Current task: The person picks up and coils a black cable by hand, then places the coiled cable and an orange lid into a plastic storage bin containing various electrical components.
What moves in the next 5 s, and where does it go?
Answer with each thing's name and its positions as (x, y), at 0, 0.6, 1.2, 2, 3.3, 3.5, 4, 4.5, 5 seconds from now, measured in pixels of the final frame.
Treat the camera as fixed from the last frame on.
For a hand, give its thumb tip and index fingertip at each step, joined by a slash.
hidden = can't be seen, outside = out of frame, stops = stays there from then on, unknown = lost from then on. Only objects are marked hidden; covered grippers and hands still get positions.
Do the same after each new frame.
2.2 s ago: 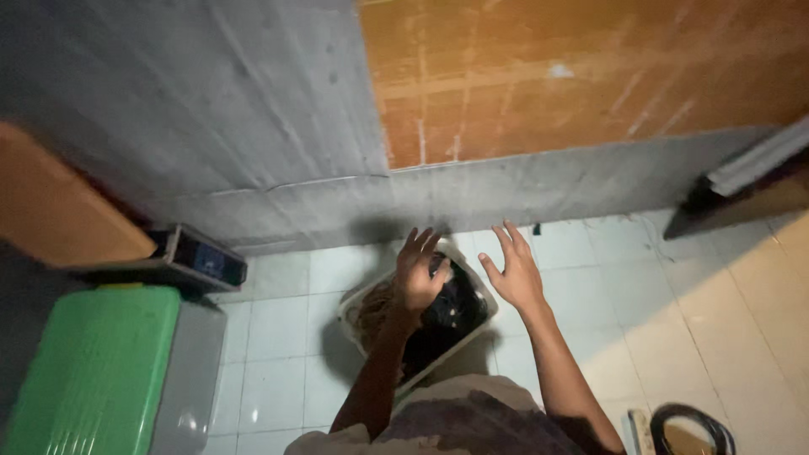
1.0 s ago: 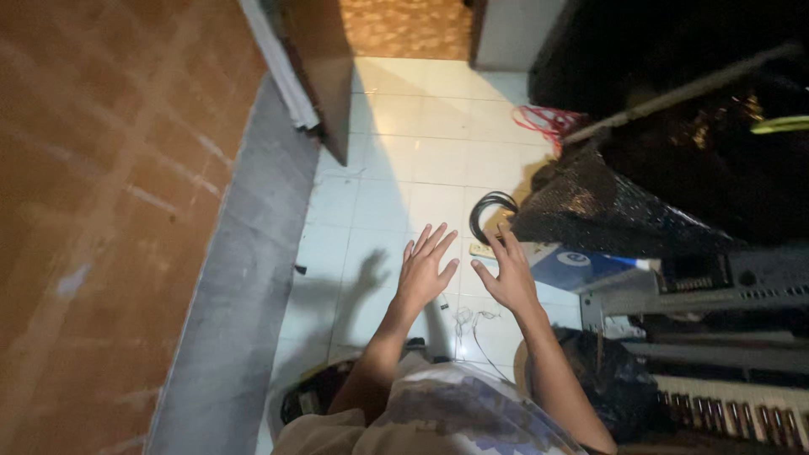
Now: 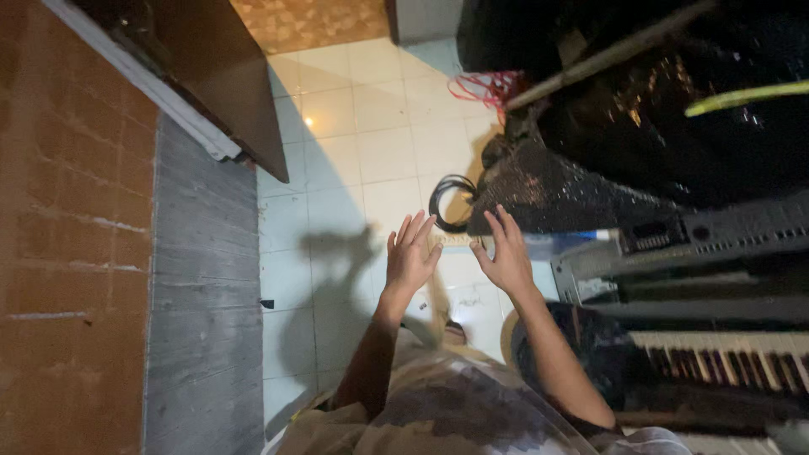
black extension cable with power strip: (454, 203) (454, 203) (454, 203) (454, 203) (454, 203) (454, 203) (449, 204) (446, 183) (436, 136)
left hand: (440, 247)/(432, 216) (381, 164)/(374, 135) (414, 118)/(423, 91) (441, 106)/(457, 85) (414, 209)/(425, 201) (411, 211)/(422, 204) (409, 212)/(420, 207) (413, 202)/(425, 194) (414, 161)/(425, 145)
right hand: (473, 244)/(489, 211) (416, 159)/(432, 128) (440, 126)/(468, 106) (463, 119)/(489, 108) (415, 218)/(422, 214) (409, 232)/(415, 227) (412, 222)/(423, 218) (420, 208)/(423, 213) (422, 166)/(429, 182)

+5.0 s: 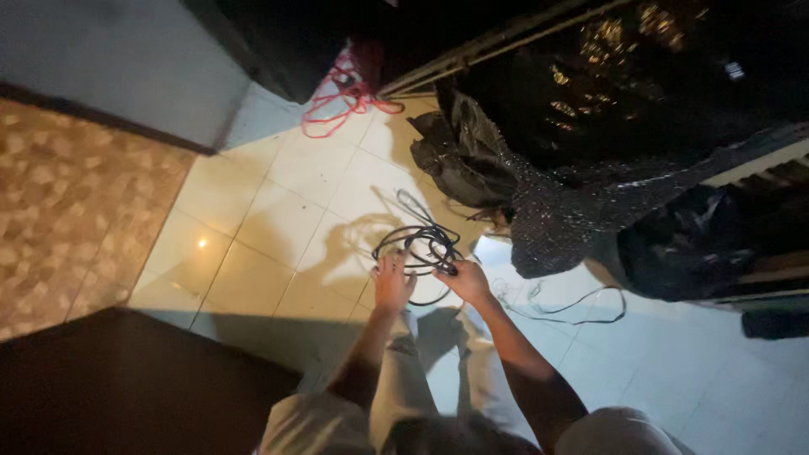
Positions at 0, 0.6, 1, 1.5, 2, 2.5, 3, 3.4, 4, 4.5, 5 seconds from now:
black extension cable with power strip: (420, 250) (414, 278) (414, 287) (410, 295) (448, 319) (470, 321) (451, 334) (466, 315) (460, 321) (450, 300) (463, 307)
left hand: (415, 275)/(404, 251) (401, 268)/(380, 248) (396, 261)/(409, 251) (432, 283)/(455, 250) (395, 278)/(385, 237) (387, 274)/(374, 272) (451, 294)/(478, 294) (472, 312)/(479, 290) (419, 285)/(394, 253) (380, 256)/(398, 268) (392, 281)/(394, 282)
right hand: (433, 277)/(449, 277) (455, 291)/(468, 302) (441, 298)/(448, 303) (433, 309)/(453, 270) (481, 314)/(477, 305) (508, 332)/(503, 322) (463, 343)/(468, 320) (484, 307)/(487, 290) (510, 333)/(510, 328) (507, 315)/(510, 319) (503, 326)/(490, 304)

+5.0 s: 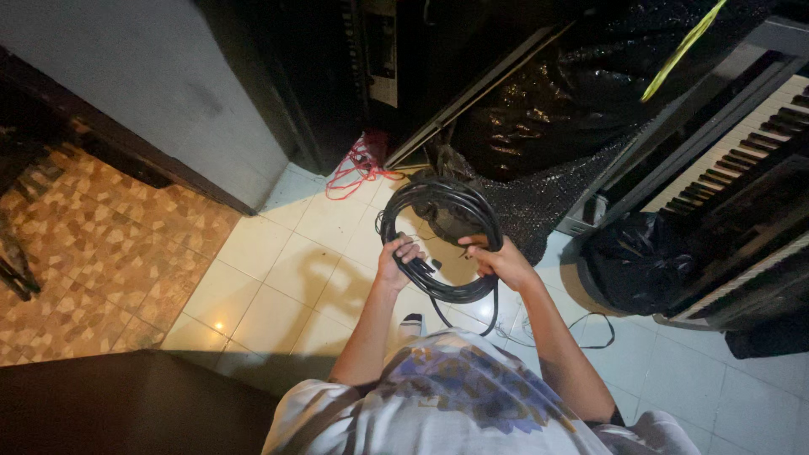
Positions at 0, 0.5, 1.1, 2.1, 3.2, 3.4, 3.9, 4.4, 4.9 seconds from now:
black extension cable with power strip: (442, 241) (447, 236) (447, 258) (447, 262) (439, 229) (448, 230) (498, 258) (597, 354) outside
left hand: (395, 241)/(397, 246) (404, 233)/(402, 232) (435, 250)/(437, 239) (421, 275)/(419, 254) (392, 243)/(395, 237) (400, 244)/(404, 240) (451, 240)/(456, 240) (554, 308)/(562, 307) (632, 408)/(635, 412)
right hand: (469, 251)/(461, 242) (478, 234)/(488, 219) (467, 242)/(462, 223) (472, 250)/(470, 242) (473, 235)/(472, 233) (487, 240)/(486, 239) (538, 276)/(532, 275) (627, 400)/(616, 393) outside

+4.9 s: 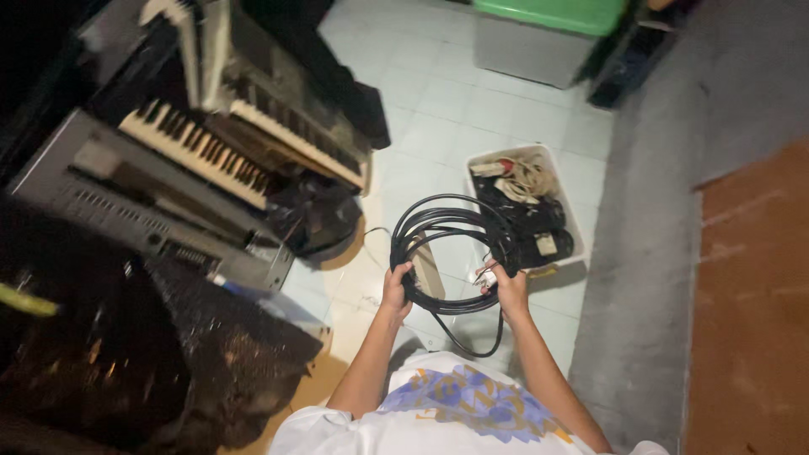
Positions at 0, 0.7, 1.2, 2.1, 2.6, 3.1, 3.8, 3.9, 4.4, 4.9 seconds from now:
black extension cable with power strip: (453, 257) (440, 186) (451, 155) (532, 117) (547, 146) (553, 171) (522, 217) (516, 218) (521, 224) (518, 228)
left hand: (407, 265)/(412, 260) (398, 184)/(405, 184) (413, 149)/(420, 151) (503, 97)/(509, 100) (539, 123)/(543, 133) (551, 143)/(552, 157) (516, 184)/(514, 195) (514, 186)/(514, 197) (523, 211)/(539, 196) (511, 221)/(537, 207)
right hand: (490, 261)/(487, 263) (469, 196)/(462, 200) (477, 165)/(470, 173) (547, 136)/(542, 145) (556, 159)/(557, 167) (559, 188)/(562, 202) (526, 225)/(530, 243) (521, 231)/(525, 250) (519, 223)/(538, 247) (514, 225)/(539, 255)

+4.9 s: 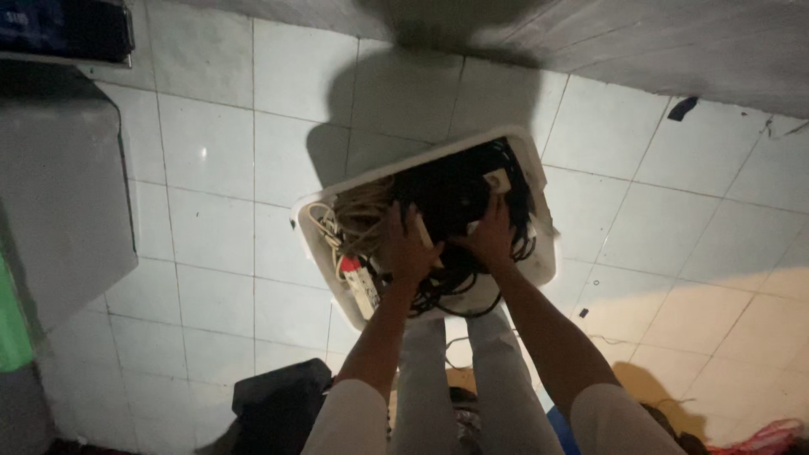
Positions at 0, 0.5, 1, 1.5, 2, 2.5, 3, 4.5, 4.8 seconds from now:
black extension cable with power strip: (458, 234) (465, 239) (467, 243) (468, 246) (470, 248) (485, 240) (496, 229) (496, 237) (488, 234)
left hand: (444, 244)/(413, 205) (442, 238)/(415, 205) (465, 280)/(442, 242) (459, 279)/(441, 247) (447, 263)/(411, 235) (453, 238)/(430, 215) (465, 227)/(443, 195) (469, 276)/(427, 254) (455, 285)/(419, 260)
right hand: (449, 237)/(496, 187) (452, 238)/(500, 193) (451, 274)/(499, 253) (450, 275)/(480, 240) (463, 272)/(504, 248) (494, 240)/(529, 221) (470, 236)/(509, 217) (473, 263)/(501, 253) (455, 280)/(468, 265)

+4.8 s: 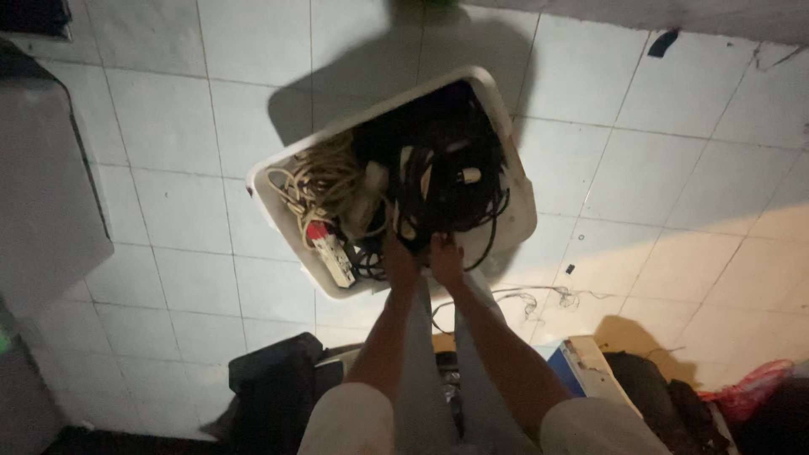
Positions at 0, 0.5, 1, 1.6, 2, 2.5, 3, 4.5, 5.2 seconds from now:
left hand: (428, 247)/(389, 224) (420, 252)/(420, 256) (409, 250)/(400, 248) (420, 255)/(410, 254) (423, 262)/(411, 244) (377, 274)/(355, 242) outside outside outside
right hand: (428, 243)/(442, 226) (452, 267)/(450, 264) (442, 247)/(446, 240) (419, 261)/(430, 242) (424, 269)/(429, 253) (429, 266)/(441, 224) outside outside outside

